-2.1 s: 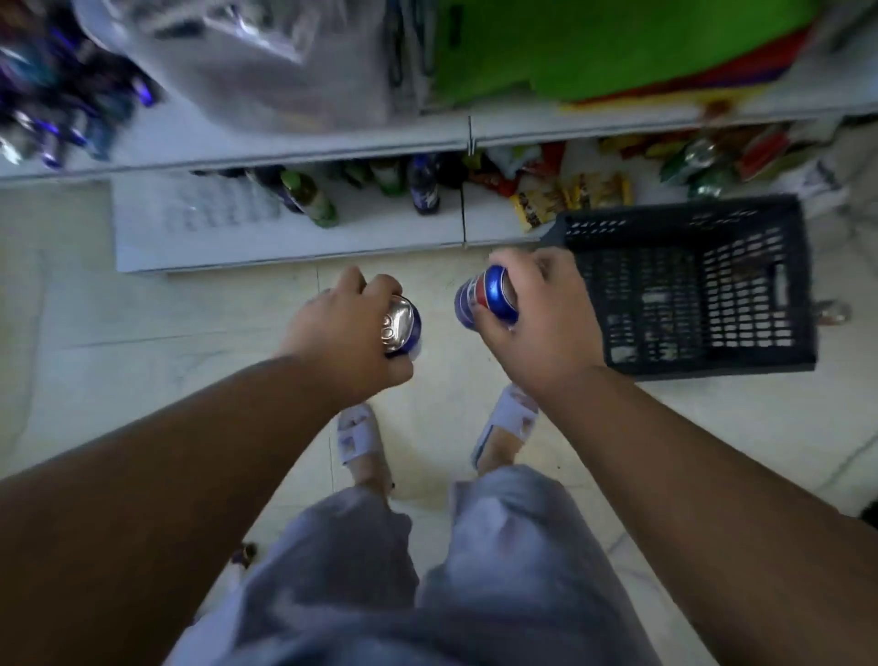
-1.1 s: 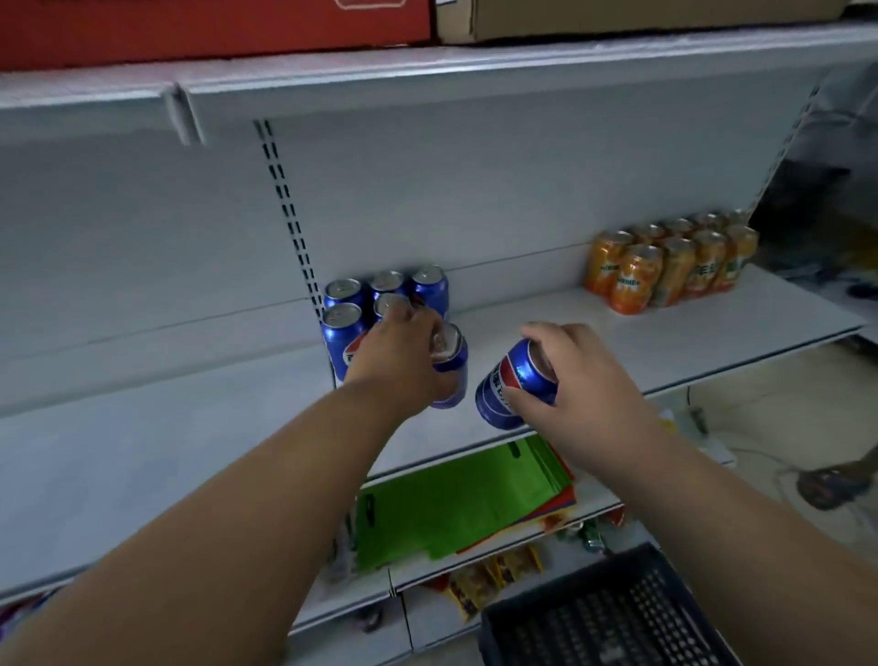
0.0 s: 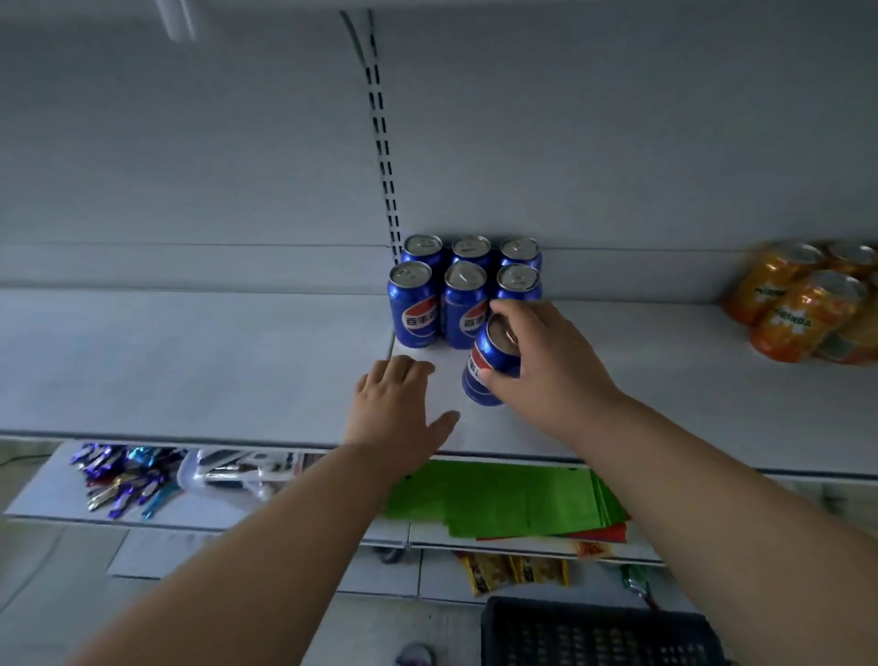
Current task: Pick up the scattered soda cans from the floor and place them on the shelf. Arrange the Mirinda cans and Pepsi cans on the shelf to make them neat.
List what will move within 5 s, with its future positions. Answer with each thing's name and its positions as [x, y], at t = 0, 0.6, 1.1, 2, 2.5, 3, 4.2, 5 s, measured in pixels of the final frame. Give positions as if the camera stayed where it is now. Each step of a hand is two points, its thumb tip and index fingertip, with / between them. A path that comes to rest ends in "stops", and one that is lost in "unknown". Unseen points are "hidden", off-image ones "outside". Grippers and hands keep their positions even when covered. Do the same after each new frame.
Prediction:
blue Pepsi can: [490, 361] [414, 338] stops
left hand: [457, 408]/[431, 359] [419, 398]/[397, 355] [489, 477]/[482, 435] outside outside outside/[742, 660] outside outside
right hand: [481, 372]/[492, 301] [393, 346]/[422, 291] [524, 430]/[573, 378] outside outside outside outside outside

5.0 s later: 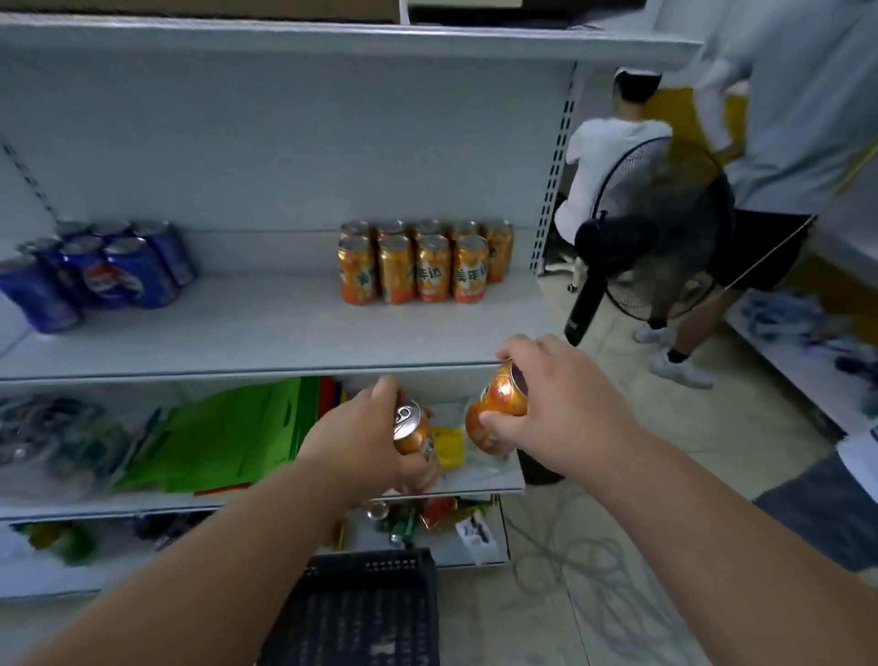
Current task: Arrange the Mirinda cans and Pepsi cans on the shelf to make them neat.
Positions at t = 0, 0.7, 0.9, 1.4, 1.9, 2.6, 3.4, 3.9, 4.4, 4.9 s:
orange Mirinda can: [414, 442] [509, 285] [514, 265] stops
orange Mirinda can: [498, 408] [553, 300] [552, 298] [534, 296] [469, 290] [346, 297] [356, 297] stops
orange Mirinda can: [357, 271] [357, 271] [357, 271] [357, 271] [357, 271] [357, 271] [357, 271] [357, 271] [356, 256] [335, 231]
left hand: [426, 458]/[405, 409] [511, 292]/[507, 251] [515, 270]/[515, 238] [503, 265]/[514, 237] [433, 315]/[417, 273] [347, 339]/[330, 312] [356, 310]/[340, 303] [352, 321]/[337, 301] [328, 285]/[339, 267] [338, 272]/[318, 239]
right hand: [477, 415]/[494, 355] [545, 301]/[557, 254] [548, 300]/[556, 256] [530, 302]/[535, 260] [459, 293]/[463, 246] [319, 301]/[336, 254] [350, 292]/[358, 268] [345, 256]/[355, 245] [356, 258]/[338, 230] [327, 216]/[341, 199]

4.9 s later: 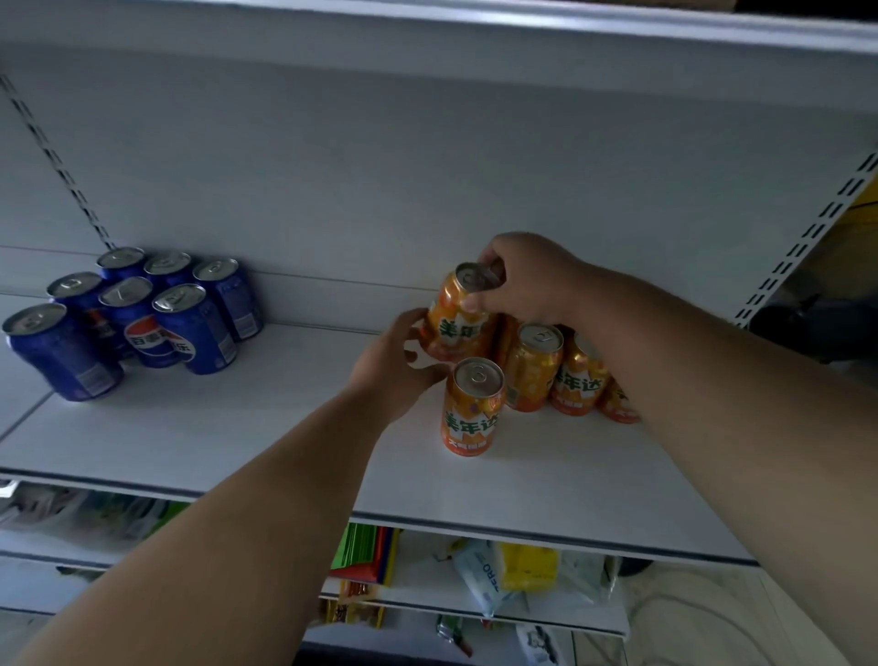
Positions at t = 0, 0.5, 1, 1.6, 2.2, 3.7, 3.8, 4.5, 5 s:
orange Mirinda can: [460, 313] [464, 309] [467, 339] [475, 343] stops
orange Mirinda can: [532, 367] [532, 367] [532, 367] [532, 367] [532, 367] [544, 365] [551, 371] [559, 370] [548, 368]
left hand: [455, 370]/[430, 314] [457, 352]/[446, 314] [452, 383]/[451, 355] [449, 393]/[448, 357] [460, 434]/[456, 397] [549, 356]/[573, 319] [547, 358]/[586, 319] [558, 346]/[596, 306] [561, 354]/[576, 306]
right hand: [460, 303]/[478, 272] [450, 283]/[471, 256] [451, 340]/[470, 316] [475, 332]/[483, 301] [466, 427]/[495, 395] [542, 404]/[573, 377] [539, 402]/[567, 376] [550, 409]/[563, 365] [524, 415]/[566, 371]

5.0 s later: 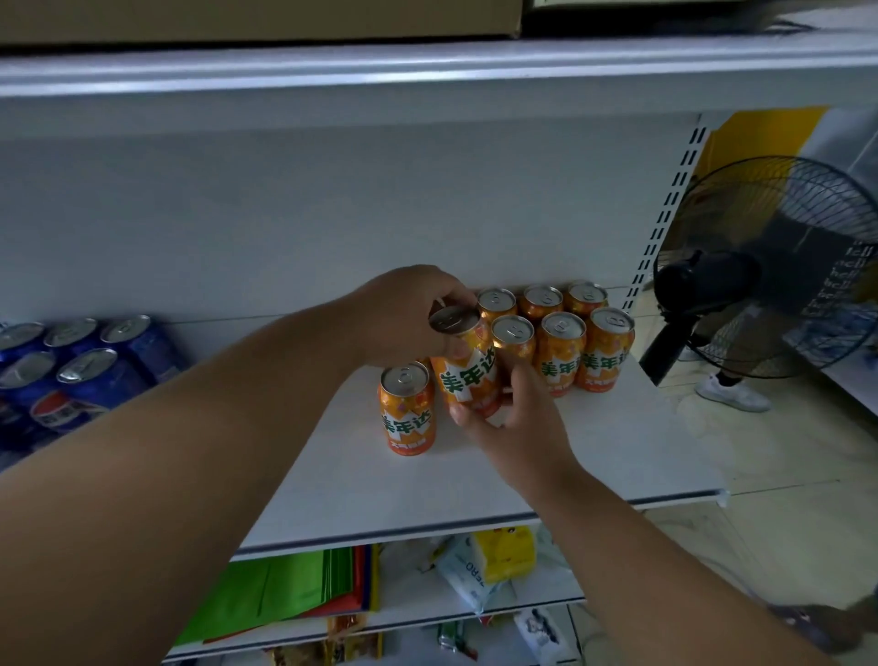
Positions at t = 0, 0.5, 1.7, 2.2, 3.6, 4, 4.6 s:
orange Mirinda can: [465, 361] [467, 359] [492, 346] stops
orange Mirinda can: [514, 345] [514, 345] [514, 353] [512, 355] [536, 355] stops
orange Mirinda can: [560, 353] [560, 353] [560, 353] [560, 353] [570, 349] [611, 345] [611, 345]
left hand: [469, 346]/[476, 299] [465, 351]/[489, 306] [517, 355]/[513, 321] [522, 347]/[500, 327] [559, 344]/[554, 317] [619, 332]/[600, 310] [612, 338]/[593, 316]
right hand: [450, 409]/[481, 360] [464, 405]/[487, 374] [519, 391]/[529, 361] [509, 390]/[519, 361] [572, 398]/[580, 370] [608, 370]/[622, 356] [593, 371]/[604, 355]

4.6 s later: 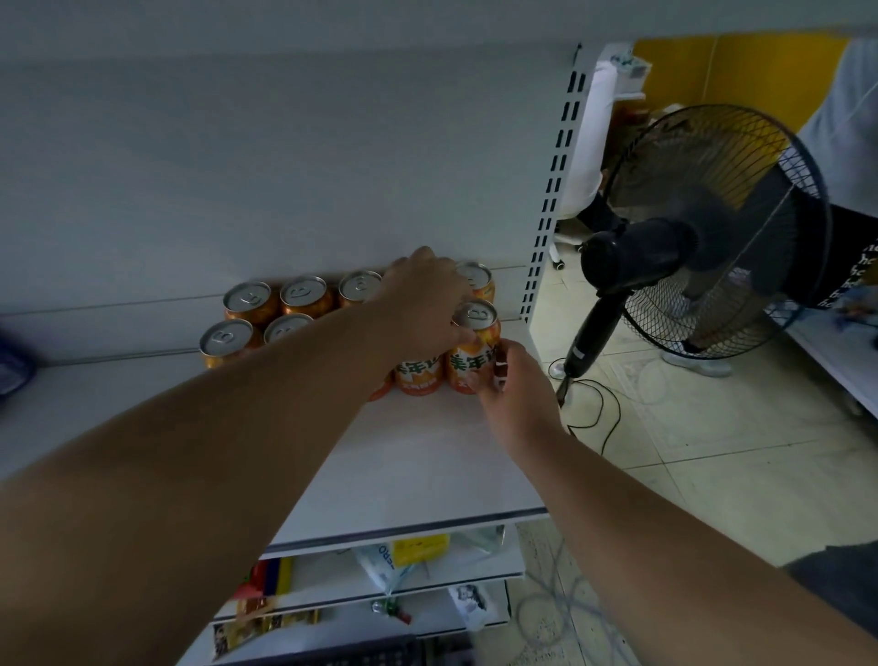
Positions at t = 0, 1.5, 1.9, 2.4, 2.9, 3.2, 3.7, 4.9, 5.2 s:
orange Mirinda can: [472, 349] [479, 347] [476, 347] [478, 346] [454, 368] stops
orange Mirinda can: [289, 331] [289, 331] [289, 331] [289, 331] [289, 331] [289, 331] [289, 331] [289, 331] [291, 363]
orange Mirinda can: [380, 389] [380, 389] [380, 389] [380, 389] [380, 389] [380, 389] [380, 389] [352, 359] [360, 368]
orange Mirinda can: [420, 369] [420, 369] [420, 369] [420, 369] [412, 351] [415, 351] [411, 351] [409, 371] [409, 371]
left hand: [478, 333]/[466, 305] [463, 375]/[447, 388] [459, 387]/[453, 398] [426, 378]/[405, 389] [419, 388]/[393, 378] [424, 391]/[397, 368] [402, 398]/[383, 383] [355, 425]/[319, 390] [359, 423]/[288, 388]
right hand: [467, 367]/[486, 348] [465, 336]/[466, 302] [463, 335]/[472, 305] [467, 334]/[476, 306] [409, 352]/[423, 316] [411, 340]/[423, 309] [403, 343]/[416, 303] [318, 355]/[332, 312] [273, 358]/[294, 325]

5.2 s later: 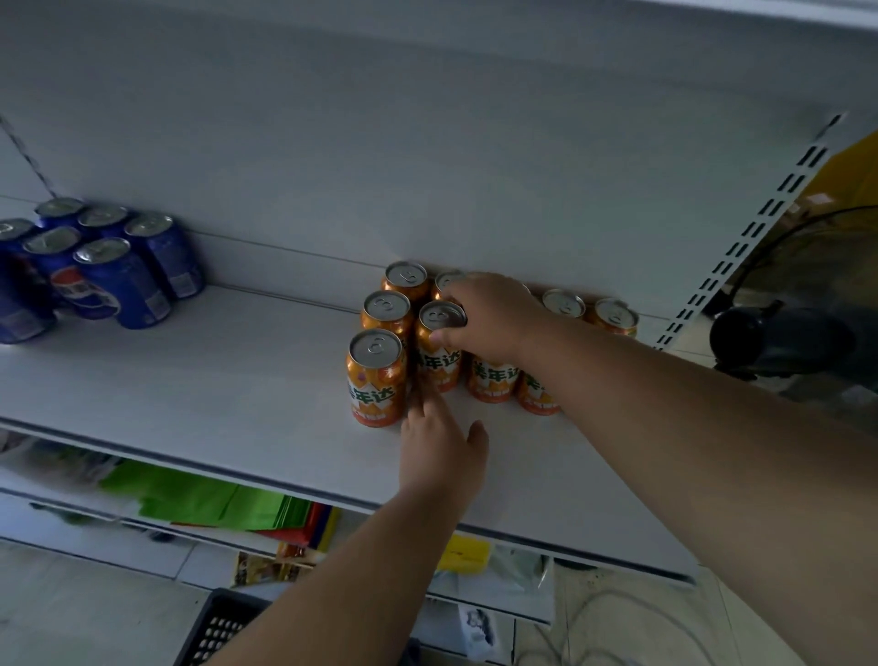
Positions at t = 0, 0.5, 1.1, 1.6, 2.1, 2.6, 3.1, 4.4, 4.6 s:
left hand: [476, 420]/[419, 367] [475, 419]/[433, 374] [504, 427]/[478, 376] [451, 445]/[425, 420] [384, 381]/[324, 315] [412, 380]/[366, 330] [412, 381]/[371, 335] [412, 397]/[398, 294] [412, 391]/[396, 290]
right hand: [427, 336]/[449, 312] [464, 334]/[477, 294] [489, 346]/[502, 317] [442, 379]/[442, 330] [395, 329]/[387, 290] [386, 330]/[371, 289] [392, 335]/[382, 303] [358, 411]/[392, 367] [377, 421]/[405, 377]

